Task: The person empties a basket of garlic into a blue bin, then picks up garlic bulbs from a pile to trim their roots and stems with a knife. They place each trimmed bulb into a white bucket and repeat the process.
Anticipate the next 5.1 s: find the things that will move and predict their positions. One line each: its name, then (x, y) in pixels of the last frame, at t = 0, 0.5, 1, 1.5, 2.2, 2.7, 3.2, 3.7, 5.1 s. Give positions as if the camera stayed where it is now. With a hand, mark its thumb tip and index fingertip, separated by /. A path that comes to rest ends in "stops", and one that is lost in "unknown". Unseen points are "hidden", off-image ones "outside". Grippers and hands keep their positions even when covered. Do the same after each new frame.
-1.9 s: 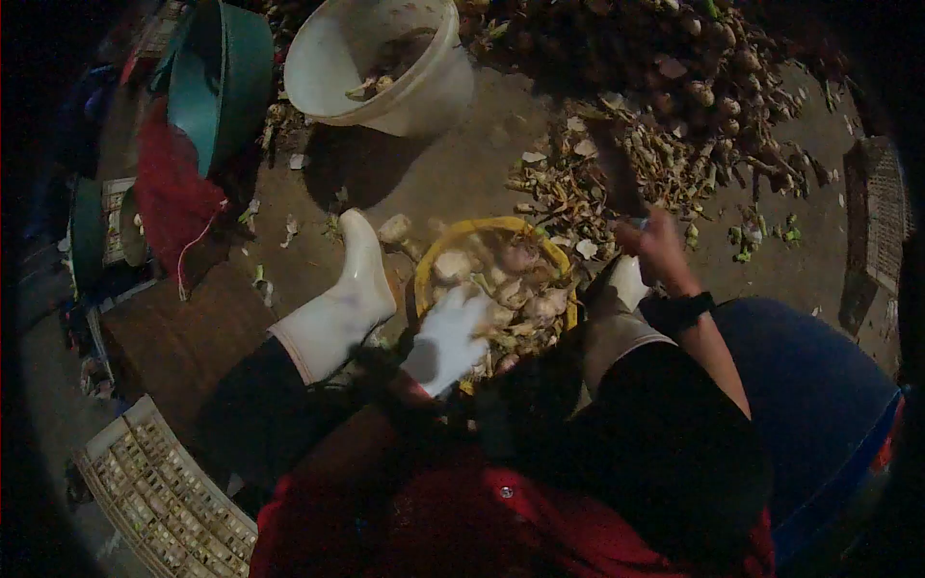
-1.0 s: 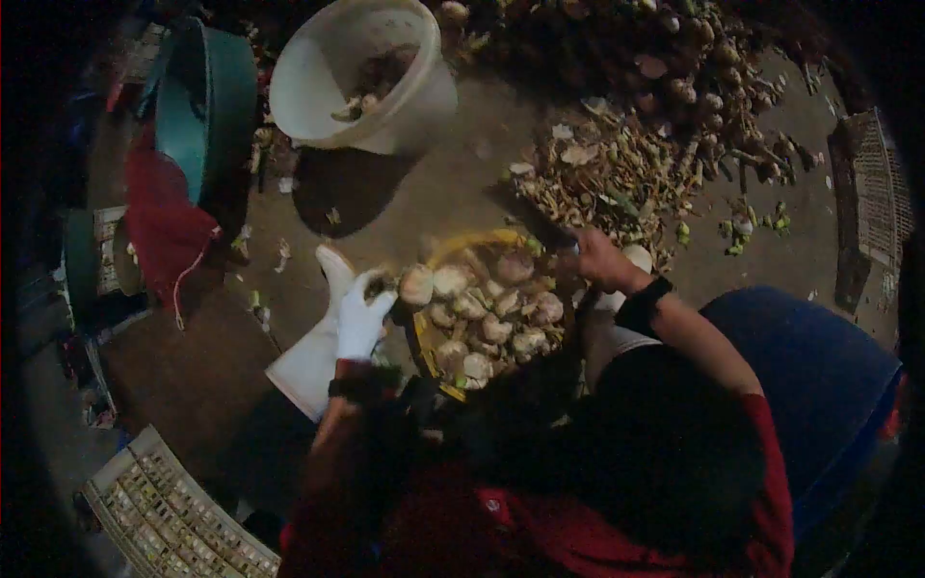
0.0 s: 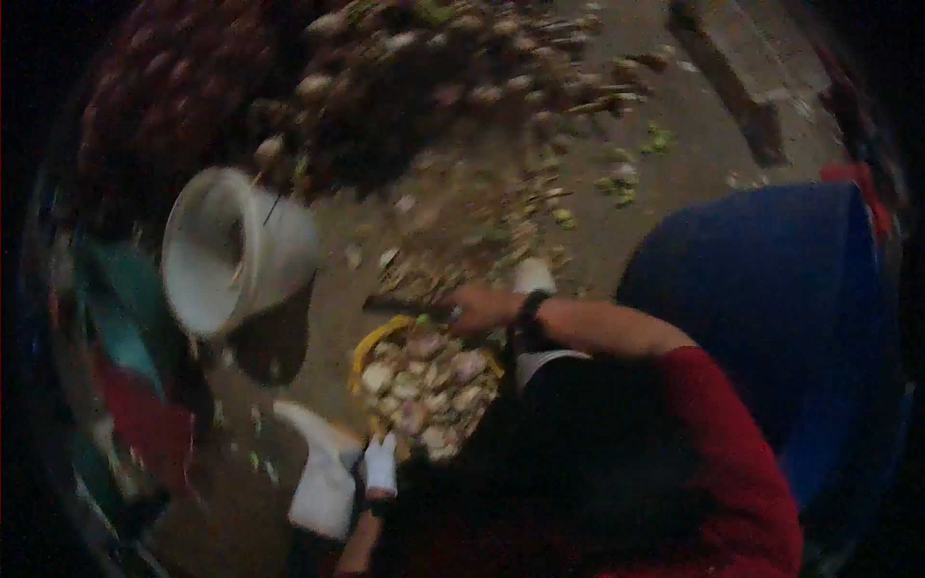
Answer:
cleaver knife: (408, 306) (457, 76) hidden (869, 395) hidden hidden (563, 350) (495, 386) (562, 296)
yellow mesh basket: (428, 387) (387, 237) hidden (856, 347) hidden (421, 373) (154, 437) (205, 478) (437, 421)
batch of trimmed garlic bulbs: (429, 390) (368, 234) (812, 62) (823, 403) (749, 431) stops
left hand: (393, 435)/(388, 426) (273, 262)/(280, 253) unknown
right hand: (457, 324)/(448, 310) (488, 157)/(497, 156) unknown

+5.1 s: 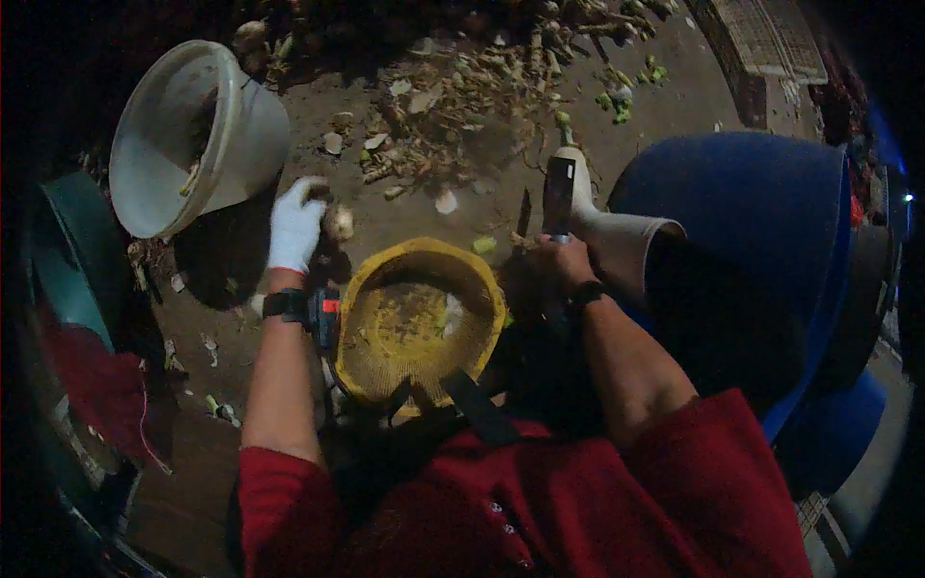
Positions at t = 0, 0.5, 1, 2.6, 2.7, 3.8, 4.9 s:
cleaver knife: (558, 195) (559, 166) (553, 153) hidden hidden (682, 47) (547, 28)
garlic stem and root scraps: (434, 123) (434, 123) (434, 123) (434, 123) (434, 123) (576, 99) (592, 98)
left hand: (329, 205)/(336, 185) (507, 304)/(504, 303) (515, 300)/(511, 297) (353, 255)/(333, 227) (362, 245)/(346, 219) (602, 96)/(597, 83) (387, 111)/(381, 79)
right hand: (538, 241)/(543, 238) (541, 204)/(546, 208) (522, 203)/(532, 201) (861, 261)/(861, 226) (851, 216)/(846, 185) (647, 49)/(649, 57) (519, 55)/(520, 55)

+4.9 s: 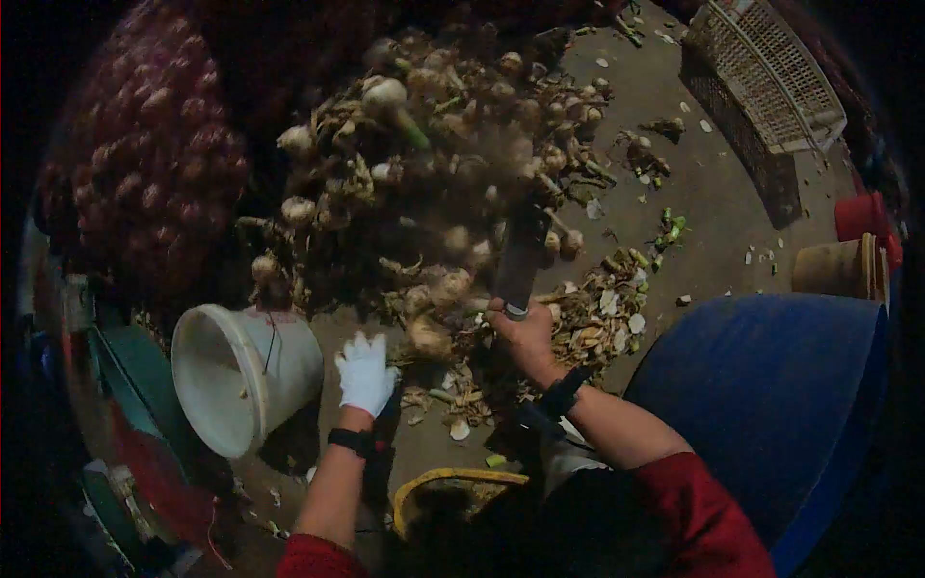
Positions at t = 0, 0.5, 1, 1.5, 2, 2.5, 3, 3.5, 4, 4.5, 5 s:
cleaver knife: (520, 260) (398, 467) (405, 370) (399, 399) (469, 317) (475, 319) (500, 278) (488, 265) (413, 372) (458, 320) (493, 313)
garlic bulb: (428, 337) (387, 368) (416, 347) (420, 354) (424, 362) (416, 384) (465, 492) hidden hidden hidden hidden
garlic bulb: hidden hidden (408, 317) (408, 317) (408, 317) (408, 317) (415, 306) (451, 327) (435, 334) (428, 380) (420, 377)
left hand: (386, 366)/(377, 334) (369, 376)/(397, 354) (440, 379)/(419, 344) unknown
right hand: (491, 311)/(495, 304) (453, 422)/(423, 410) (478, 386)/(462, 356) (472, 382)/(466, 368) (462, 380)/(466, 356) (479, 359)/(480, 336) (497, 328)/(504, 319) (472, 321)/(477, 317) (489, 373)/(484, 354) (515, 322)/(513, 310) (507, 344)/(511, 331)

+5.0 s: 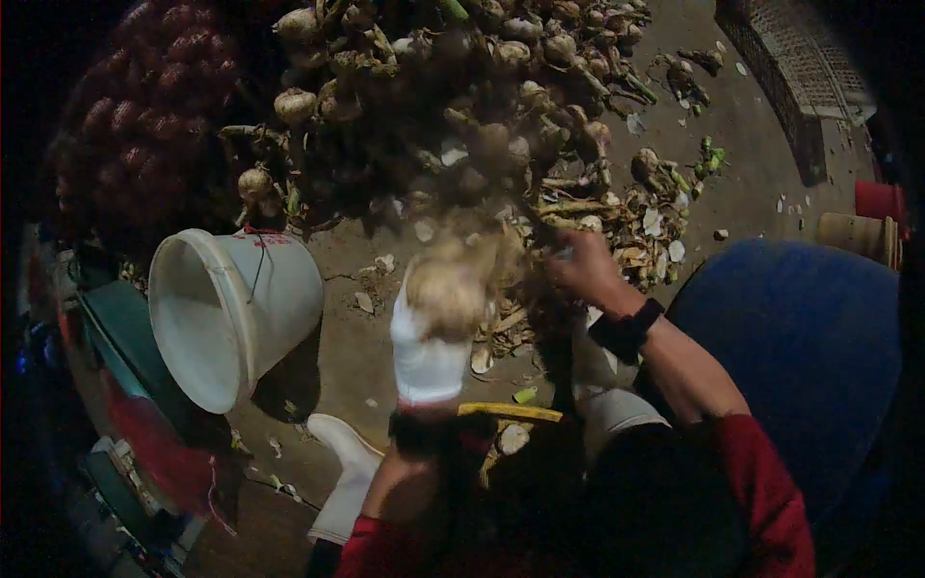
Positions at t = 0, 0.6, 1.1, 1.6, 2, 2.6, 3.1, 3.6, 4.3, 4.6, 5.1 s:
cleaver knife: (532, 220) (564, 193) (589, 167) (444, 289) (466, 293) (527, 173) (530, 225) (535, 197) (445, 287) (447, 297) (536, 183)
garlic bulb: (447, 295) (542, 359) stops
garlic bulb: hidden hidden (531, 208) (465, 242) (464, 253) (479, 253) (448, 336) hidden hidden hidden hidden
garlic bulb: hidden hidden hidden hidden hidden hidden (449, 254) (449, 254) (467, 254) (454, 265) (472, 265)
left hand: (429, 324)/(434, 261) (512, 250)/(495, 222) (549, 225)/(515, 195) (476, 273)/(461, 238) (481, 289)/(446, 246) (499, 287)/(452, 212) (416, 340)/(423, 288) (437, 309)/(433, 317) (481, 279)/(462, 247) (470, 296)/(447, 264) (504, 298)/(448, 230)
right hand: (548, 257)/(552, 242) (569, 238)/(572, 212) (593, 219)/(599, 201) (544, 277)/(539, 265) (545, 258)/(538, 242) (537, 271)/(526, 244) (552, 269)/(553, 245) (547, 251)/(548, 231) (534, 289)/(531, 268) (526, 279)/(522, 260) (521, 265)/(517, 257)

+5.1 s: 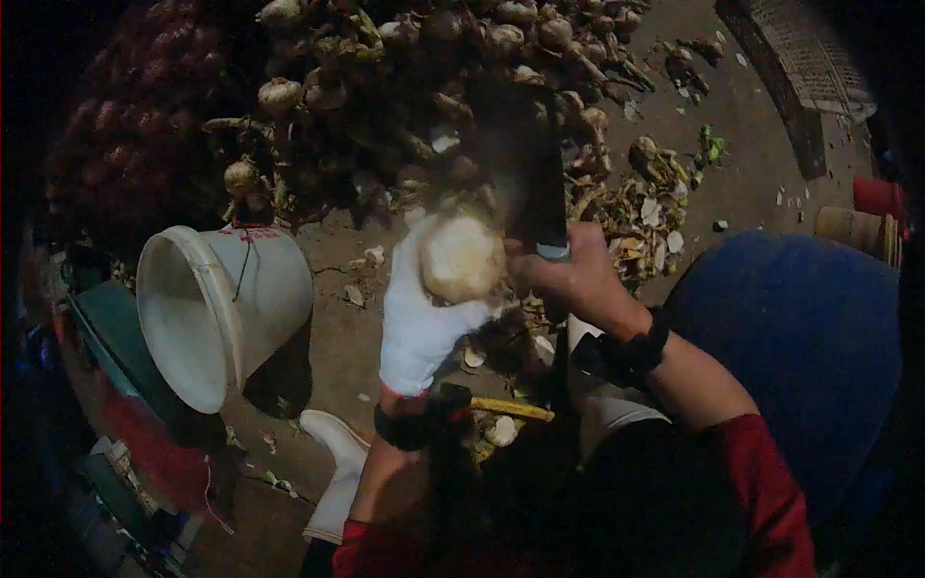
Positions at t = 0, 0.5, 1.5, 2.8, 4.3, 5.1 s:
cleaver knife: (530, 171) (562, 167) (563, 140) (541, 195) (488, 199) (576, 134)
garlic bulb: (462, 259) (456, 396) hidden hidden hidden hidden
garlic bulb: hidden hidden (526, 239) (473, 286) hidden hidden
garlic bulb: hidden hidden hidden hidden (469, 226) (441, 295)
left hand: (496, 293)/(437, 221) (468, 394)/(468, 363) (541, 269)/(513, 208) (505, 295)/(485, 252) (506, 236)/(475, 200) (471, 311)/(463, 264)
right hand: (515, 258)/(510, 249) (563, 221)/(569, 208) (537, 204)/(540, 206) (555, 242)/(559, 229) (569, 213)/(566, 197) (564, 196)/(569, 188)

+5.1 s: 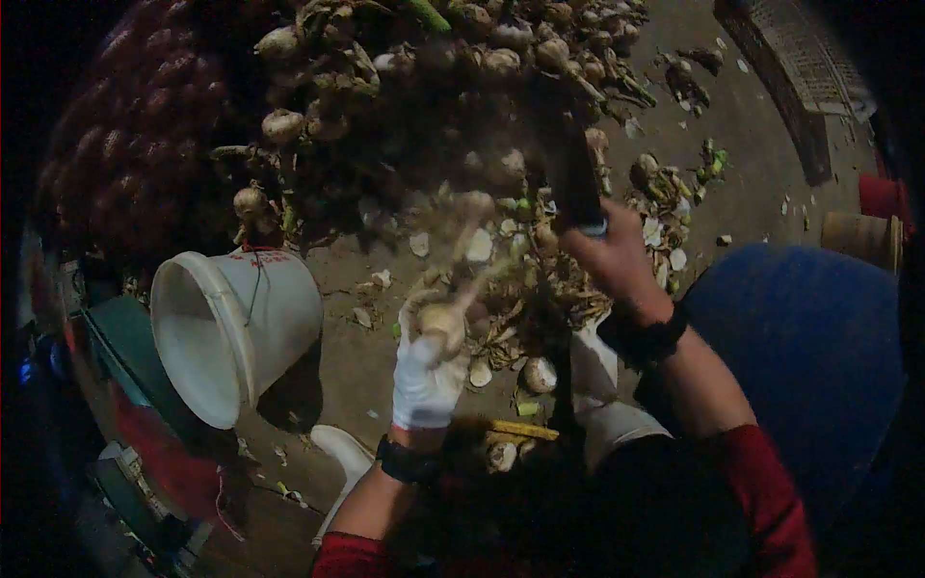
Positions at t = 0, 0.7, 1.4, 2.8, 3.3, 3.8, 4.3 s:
cleaver knife: (571, 162) (594, 147) (452, 273) (652, 108) (637, 139) (450, 281) (563, 199)
garlic bulb: (474, 208) (475, 207) (475, 231) (497, 410) hidden hidden hidden
garlic bulb: hidden hidden hidden (551, 240) (545, 235) (478, 243) (490, 288)
left hand: (466, 343)/(461, 295) (487, 234)/(464, 203) (493, 272)/(465, 212) (503, 425)/(523, 389) (547, 249)/(534, 217) (495, 269)/(469, 216) (508, 292)/(482, 234)
right hand: (559, 226)/(565, 216) (580, 211)/(580, 204) (545, 273)/(548, 256) (624, 163)/(628, 172) (619, 192)/(621, 188) (543, 285)/(542, 265) (595, 221)/(584, 199)

